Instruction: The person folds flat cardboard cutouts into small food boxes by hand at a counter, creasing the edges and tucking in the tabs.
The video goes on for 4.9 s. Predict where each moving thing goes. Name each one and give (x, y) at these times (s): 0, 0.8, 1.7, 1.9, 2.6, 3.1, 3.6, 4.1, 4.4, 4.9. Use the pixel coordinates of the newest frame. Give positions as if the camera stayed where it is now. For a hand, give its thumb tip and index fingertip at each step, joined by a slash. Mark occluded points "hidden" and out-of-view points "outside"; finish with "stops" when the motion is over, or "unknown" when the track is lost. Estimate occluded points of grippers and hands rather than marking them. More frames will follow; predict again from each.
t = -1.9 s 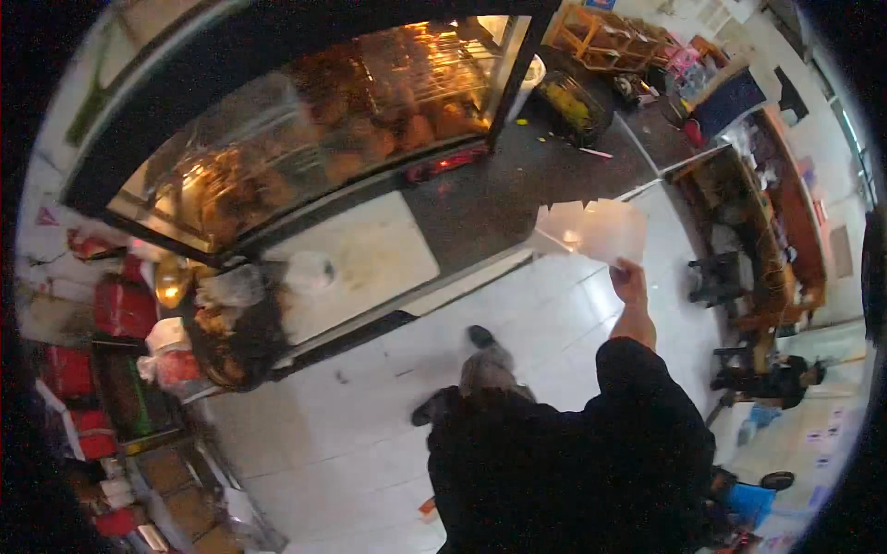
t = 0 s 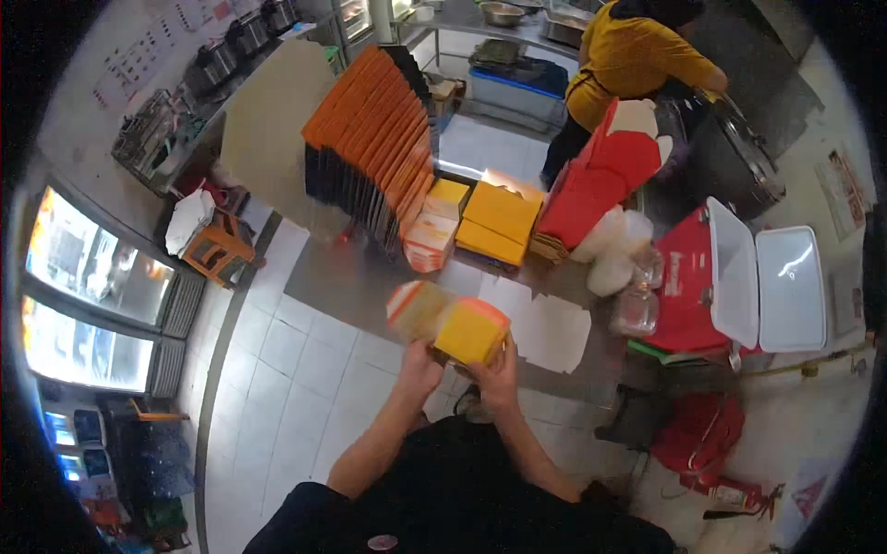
folded yellow and white food box: (452, 324) (436, 208) (445, 211) stops
printed cardboard food box cutout: (534, 325) (534, 325) (529, 327) (528, 327) (533, 319) (571, 337) (569, 320) (560, 324) (552, 328) (549, 326)
left hand: (428, 324)/(434, 313) (433, 253)/(433, 253) (487, 324)/(472, 305) (494, 325)/(477, 303) (486, 296)/(484, 288) (536, 316)/(533, 308) (550, 316)/(552, 318) (554, 339)/(553, 335) (545, 343)/(545, 335) (547, 344)/(544, 338)
right hand: (489, 354)/(495, 329) (461, 197)/(467, 184) (573, 349)/(595, 348) (563, 348)/(585, 347) (568, 347)/(587, 333) (591, 337)/(598, 318) (578, 349)/(582, 335) (583, 348)/(595, 340) (579, 355)/(586, 341) (568, 359)/(575, 344)

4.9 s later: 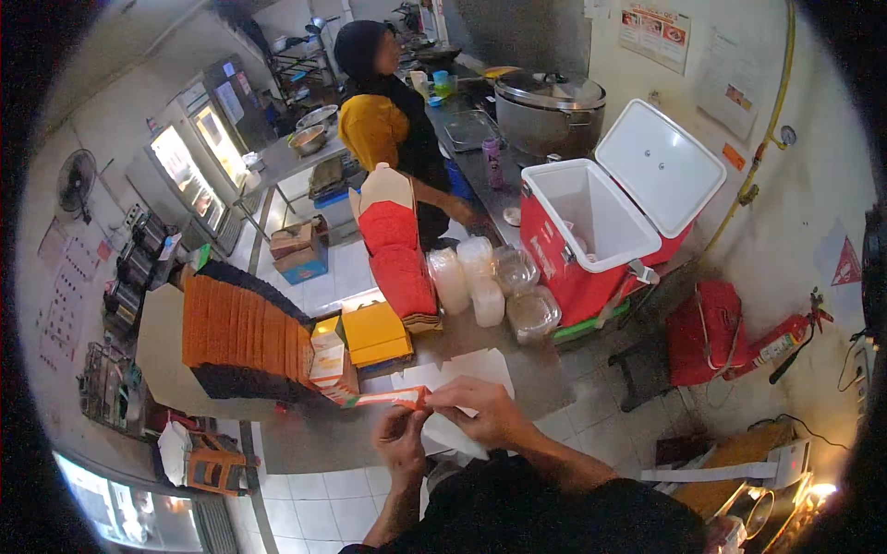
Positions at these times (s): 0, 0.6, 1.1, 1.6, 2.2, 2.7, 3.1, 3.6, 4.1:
printed cardboard food box cutout: (402, 400) (415, 376) (423, 382) (436, 453) (343, 390) (337, 387) (394, 376) (404, 377) (415, 357)
left hand: (420, 411)/(415, 408) (438, 412)/(430, 389) (406, 400)/(402, 388) (431, 435)/(430, 432) (413, 427)/(403, 417) (439, 437)/(441, 435) (454, 450)/(450, 438) (413, 444)/(385, 426) (423, 436)/(421, 436)
right hand: (437, 414)/(428, 401) (442, 411)/(437, 396) (444, 419)/(444, 396) (469, 451)/(444, 445) (454, 408)/(451, 403) (454, 405)/(456, 388) (460, 416)/(461, 400) (456, 411)/(456, 405) (442, 430)/(445, 424)

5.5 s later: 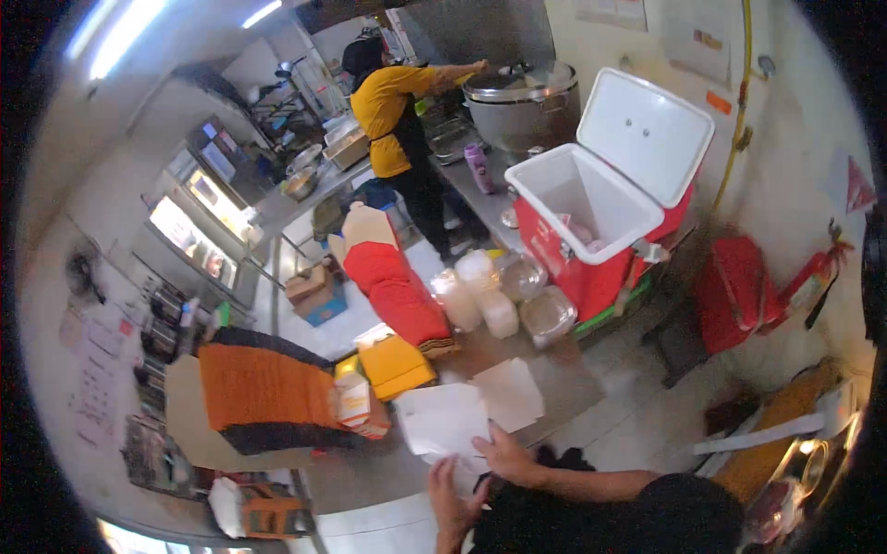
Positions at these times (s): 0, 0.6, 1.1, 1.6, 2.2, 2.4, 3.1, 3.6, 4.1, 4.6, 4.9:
printed cardboard food box cutout: (443, 429) (458, 471) (464, 495) (460, 488) (454, 481) (455, 477) (481, 483) (459, 467) (450, 461) (406, 440) (413, 426)
left hand: (484, 481)/(453, 461) (463, 476)/(458, 470) (470, 485)/(474, 479) (460, 477)/(461, 471) (459, 474)/(464, 467) (455, 471)/(463, 464) (425, 454)/(433, 447) (441, 453)/(437, 456) (446, 456)/(442, 450) (438, 459)/(434, 449) (456, 466)/(454, 453)
right hand: (472, 439)/(471, 421) (461, 467)/(461, 461) (468, 480)/(470, 471) (461, 475)/(461, 466) (460, 472)/(462, 463) (462, 472)/(461, 463) (466, 464)/(449, 455) (460, 447)/(457, 436) (460, 453)/(454, 445) (466, 449)/(460, 431) (471, 431)/(473, 424)

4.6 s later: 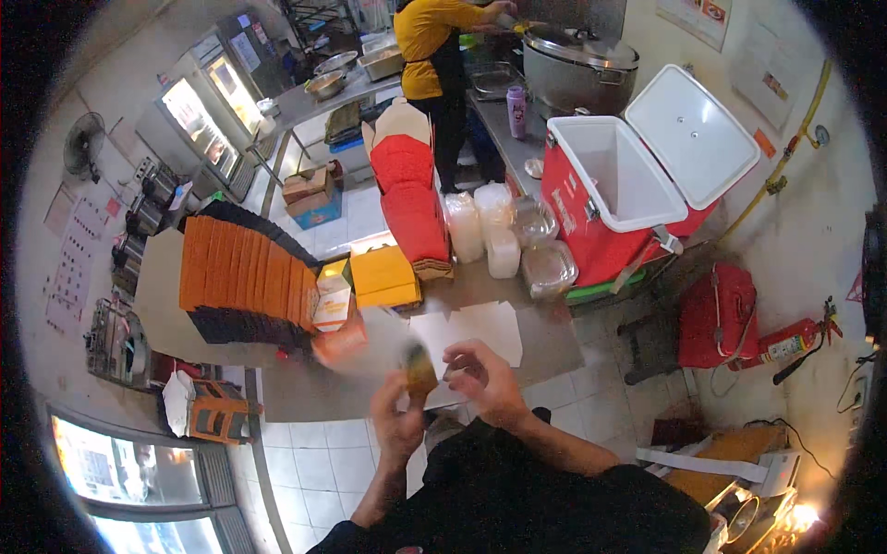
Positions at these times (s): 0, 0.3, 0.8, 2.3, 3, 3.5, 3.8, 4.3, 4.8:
printed cardboard food box cutout: (388, 355) (397, 341) (375, 337) (396, 406) (410, 402) (395, 402) (395, 377) (457, 352) (456, 407)
left hand: (416, 382)/(415, 371) (431, 395)/(434, 380) (418, 388)/(415, 374) (409, 385)/(420, 380) (427, 392)/(423, 386) (466, 419)/(443, 388) (435, 386)/(425, 370) (450, 408)/(441, 377) (429, 401)/(438, 385)
right hand: (449, 378)/(447, 357) (456, 361)/(458, 355) (442, 390)/(446, 379) (455, 406)/(432, 394) (459, 394)/(443, 385) (447, 385)/(445, 373) (447, 390)/(436, 376) (468, 364)/(468, 348) (478, 369)/(472, 357)

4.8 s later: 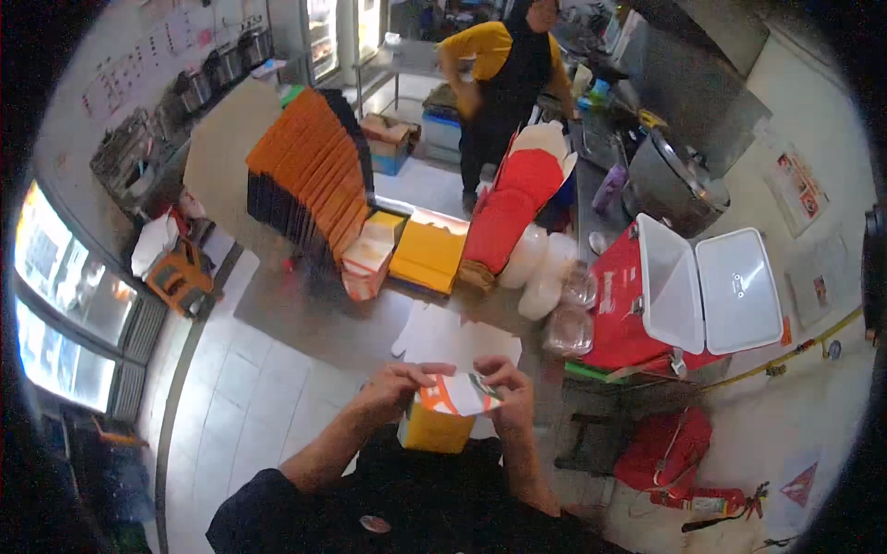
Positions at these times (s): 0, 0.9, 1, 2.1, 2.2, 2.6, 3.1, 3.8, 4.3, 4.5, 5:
printed cardboard food box cutout: (448, 406) (393, 380) (391, 380) (401, 313) (401, 309) (424, 326) (457, 353) (375, 294) (366, 296) (365, 287) (356, 273)
stack of nested folded food boxes: (362, 283) (362, 283) (362, 283) (362, 283) (362, 283) (362, 283) (362, 283) (371, 339) (356, 335) (360, 326) (344, 309)
left hand: (428, 388)/(444, 379) (373, 359)/(392, 363) (367, 358)/(388, 360) (387, 328)/(391, 322) (385, 321)/(387, 317) (400, 342)/(406, 338) (397, 273)/(388, 251) (380, 343)/(368, 308) (343, 359)/(347, 347) (355, 344)/(353, 321) (373, 328)/(373, 305)
right hand: (483, 383)/(485, 370) (408, 367)/(407, 356) (405, 366)/(404, 355) (420, 310)/(412, 297) (425, 315)/(415, 298) (440, 340)/(432, 327) (485, 355)/(468, 332) (360, 284)/(393, 257) (363, 299)/(375, 267) (370, 303)/(385, 270) (407, 348)/(439, 331)

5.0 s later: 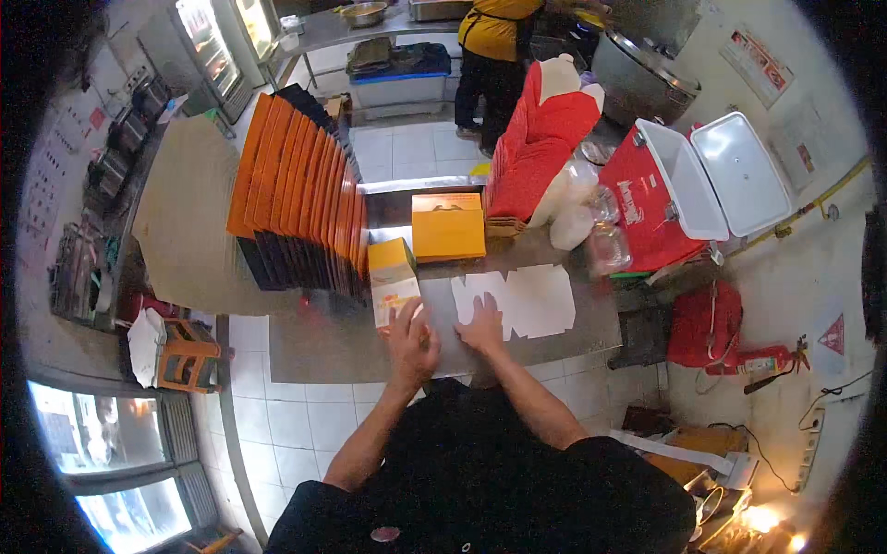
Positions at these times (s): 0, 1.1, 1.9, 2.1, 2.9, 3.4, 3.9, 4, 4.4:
printed cardboard food box cutout: (514, 303) (521, 309) (525, 375) (512, 388) (361, 488) (241, 517) (237, 520) (255, 500) (362, 444)
left hand: (434, 328)/(424, 306) (458, 337)/(453, 332) (461, 308)/(463, 294) (448, 320)/(440, 321) (415, 358)/(405, 352) (416, 373)/(411, 361) (424, 372)/(413, 359) (429, 366)/(418, 355) (419, 330)/(403, 319)
right hand: (459, 325)/(482, 295) (469, 313)/(477, 311) (514, 320)/(512, 304) (503, 326)/(496, 309) (452, 375)/(447, 364) (432, 373)/(432, 366) (429, 381)/(424, 370) (431, 376)/(430, 358) (446, 355)/(447, 338)

